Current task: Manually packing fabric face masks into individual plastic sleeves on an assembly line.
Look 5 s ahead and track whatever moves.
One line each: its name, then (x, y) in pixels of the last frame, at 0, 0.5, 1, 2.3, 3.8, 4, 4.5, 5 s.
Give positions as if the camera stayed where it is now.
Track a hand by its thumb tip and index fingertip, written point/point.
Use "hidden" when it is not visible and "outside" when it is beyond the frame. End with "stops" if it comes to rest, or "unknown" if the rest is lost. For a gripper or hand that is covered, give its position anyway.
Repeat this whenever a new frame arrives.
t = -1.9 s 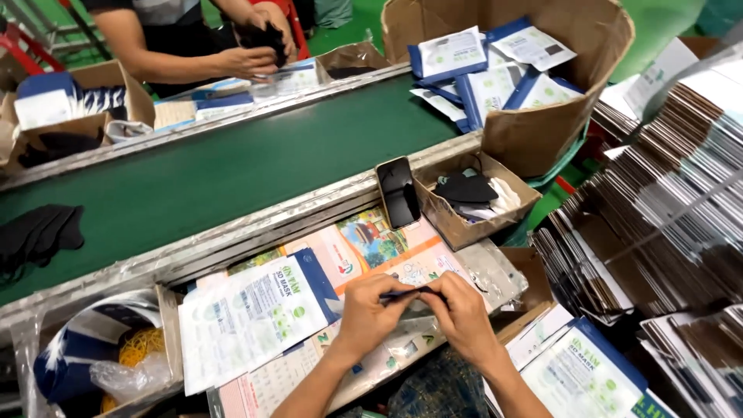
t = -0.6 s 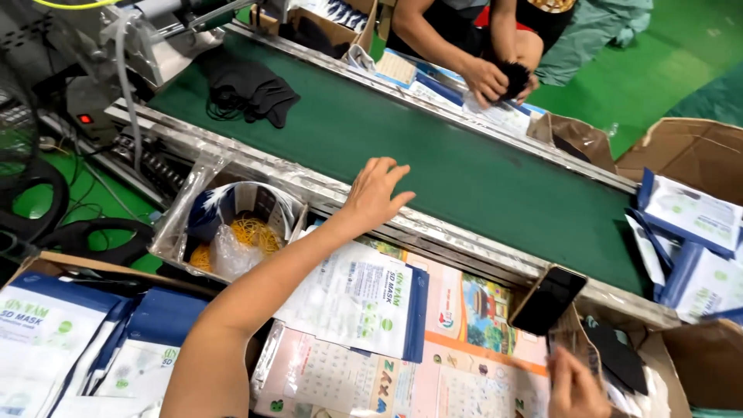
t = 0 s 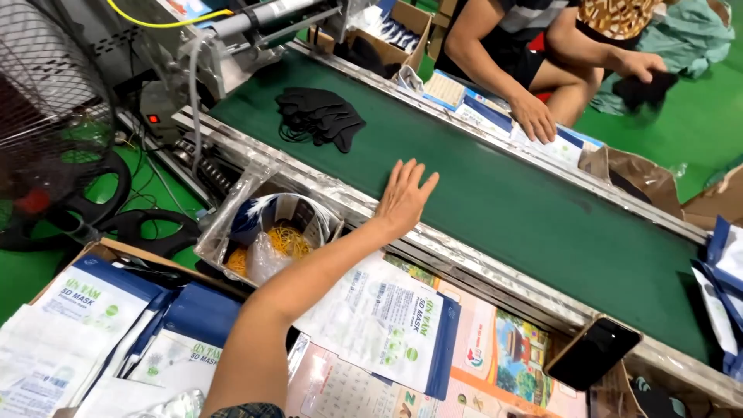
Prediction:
stack of black masks: (319, 116) (375, 128) (546, 366) outside outside outside outside outside
white and blue mask sleeve: (383, 319) (383, 319) (383, 319) (383, 319) (444, 370) (493, 373) (517, 391) outside
white and blue mask sleeve: hidden hidden hidden hidden outside (529, 417) stops
left hand: (419, 200)/(435, 173) (388, 154)/(376, 115) (496, 340)/(508, 321) outside/(509, 403) (481, 409)/(485, 405) (499, 407)/(517, 383) outside/(571, 404) outside

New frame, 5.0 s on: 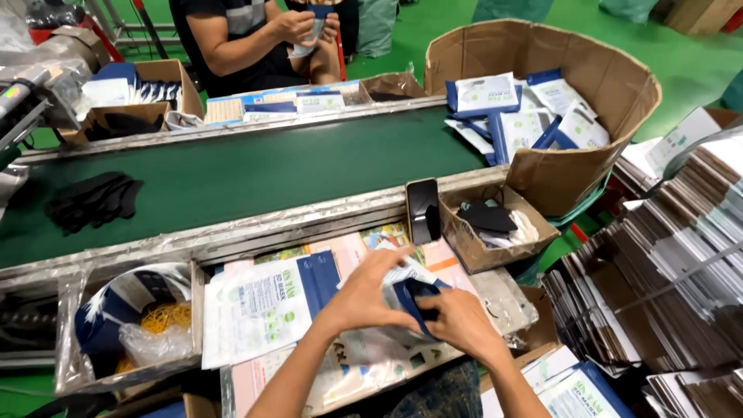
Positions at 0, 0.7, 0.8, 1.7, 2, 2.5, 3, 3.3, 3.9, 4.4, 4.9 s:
white and blue mask sleeve: (404, 293) (400, 294) (401, 294) (510, 87) stops
stack of black masks: (95, 200) (95, 200) (95, 200) (173, 169) (241, 165) (462, 300) (408, 266) (416, 317) (425, 337) (490, 297) (462, 293)
left hand: (414, 313)/(404, 247) (422, 291)/(420, 285) (422, 282)/(418, 277) (209, 187)/(181, 161) (239, 185)/(240, 167) (353, 277)/(353, 243) (413, 309)/(408, 289) (421, 341)/(403, 300) (415, 358)/(419, 328) (419, 257)/(416, 253) (424, 285)/(426, 281)
right hand: (420, 323)/(418, 303) (435, 293)/(431, 284) (432, 284)/(429, 278) (441, 215)/(436, 208) (407, 237)/(409, 213) (459, 286)/(449, 255) (418, 290)/(437, 264) (421, 353)/(431, 302) (413, 343)/(416, 299) (475, 316)/(484, 300) (457, 306)/(465, 289)

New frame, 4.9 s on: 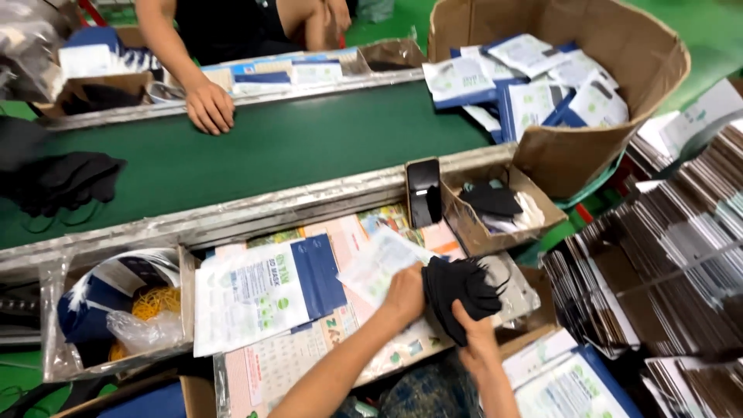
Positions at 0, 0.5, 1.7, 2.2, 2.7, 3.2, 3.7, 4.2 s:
white and blue mask sleeve: (387, 269) (392, 257) (412, 315) (429, 307) (383, 299) (534, 66) stops
stack of black masks: (461, 294) (446, 300) hidden hidden hidden hidden hidden hidden
left hand: (422, 282)/(424, 277) (423, 282)/(416, 244) (444, 316)/(433, 295) (447, 297)/(436, 295) (372, 265)/(358, 227) (371, 279)/(359, 248) (396, 314)/(394, 312) (395, 325)/(392, 328)
right hand: (455, 304)/(464, 286) (445, 307)/(451, 288) (441, 322)/(433, 311) (458, 298)/(462, 298) (425, 283)/(422, 276) (477, 206)/(465, 206) (447, 257)/(434, 259) (445, 269)/(434, 272)

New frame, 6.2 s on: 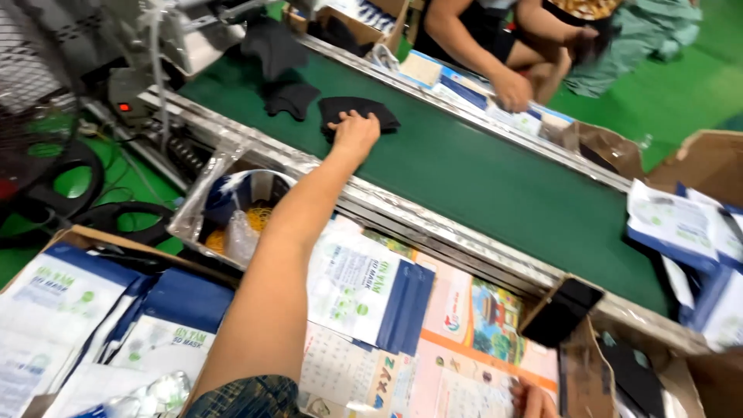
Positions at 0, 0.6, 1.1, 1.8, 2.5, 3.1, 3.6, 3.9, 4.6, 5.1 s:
stack of black masks: (358, 116) (567, 402) outside outside outside outside outside outside outside outside
white and blue mask sleeve: (360, 290) (360, 290) (360, 290) (360, 290) (360, 290) (360, 290) (356, 275) (362, 273) (391, 303) (391, 300)
left hand: (369, 127)/(365, 116) (482, 343)/(492, 326) (448, 348)/(455, 320) (462, 406)/(471, 356) outside/(483, 349) outside/(487, 395) (426, 299)/(415, 287) (424, 317)/(425, 294) (435, 354)/(439, 339) (434, 339)/(436, 332)
right hand: (537, 388)/(524, 381) (536, 351)/(534, 316) outside/(620, 412) outside/(593, 413) (463, 412)/(491, 382) outside/(497, 390) (479, 403)/(491, 390) (480, 405)/(492, 392) (472, 401)/(486, 384) (469, 404)/(488, 386)

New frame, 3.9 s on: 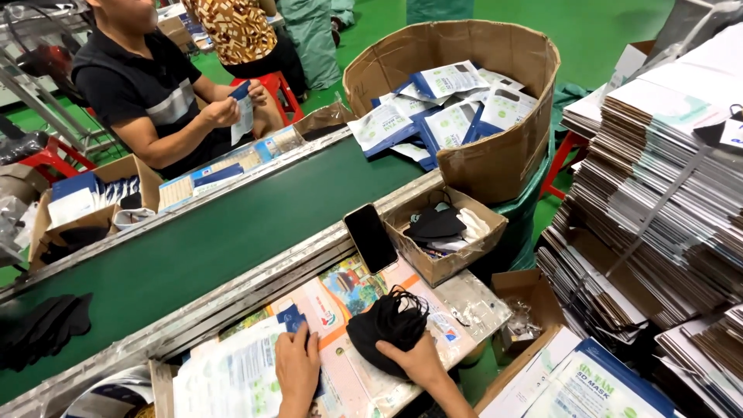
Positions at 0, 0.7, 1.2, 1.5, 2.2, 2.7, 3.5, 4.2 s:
white and blue mask sleeve: (246, 366) (287, 358) (285, 356) (320, 337) (363, 355) (356, 357) (348, 353) (443, 67)
white and blue mask sleeve: hidden (296, 377) (298, 380) (361, 386) (243, 378) stops
left hand: (314, 338)/(300, 325) (344, 351)/(338, 339) (333, 343)/(332, 337) (343, 334)/(340, 326) (356, 342)/(353, 321) (361, 342)/(358, 319) (321, 315)/(323, 318) (281, 334)/(262, 311)
right hand: (380, 347)/(387, 330) (375, 351)/(380, 330) (377, 354)/(386, 328) (363, 343)/(369, 322) (386, 345)/(379, 335) (381, 347)/(373, 339) (372, 326)/(373, 319) (429, 190)/(415, 186)

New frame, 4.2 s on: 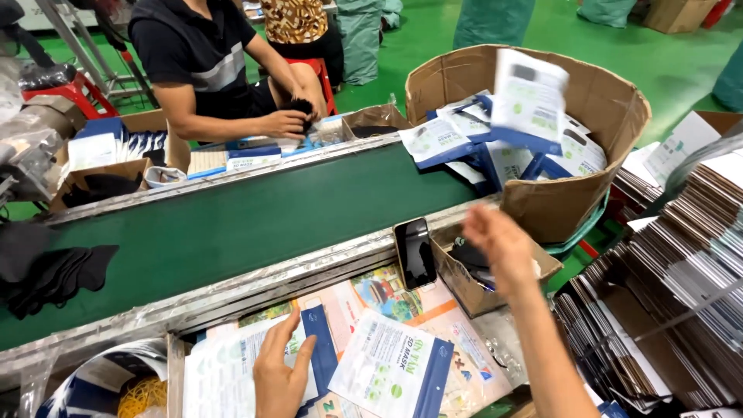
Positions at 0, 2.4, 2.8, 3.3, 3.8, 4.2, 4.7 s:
white and blue mask sleeve: (528, 99) (573, 151) stops
stack of black masks: (60, 276) (172, 237) (324, 301) (451, 309) (368, 364) (394, 388) (417, 368)
left hand: (311, 338)/(295, 309) (193, 256)/(171, 232) (319, 319)/(309, 291) (347, 358)/(347, 331) (367, 383)/(358, 358) (396, 412)/(358, 346) (408, 396)/(352, 326)
right hand: (492, 221)/(475, 213) outside/(398, 397) (355, 306)/(368, 247) (455, 311)/(468, 289) (421, 362)/(456, 300) (398, 411)/(401, 373) (407, 393)/(417, 352)

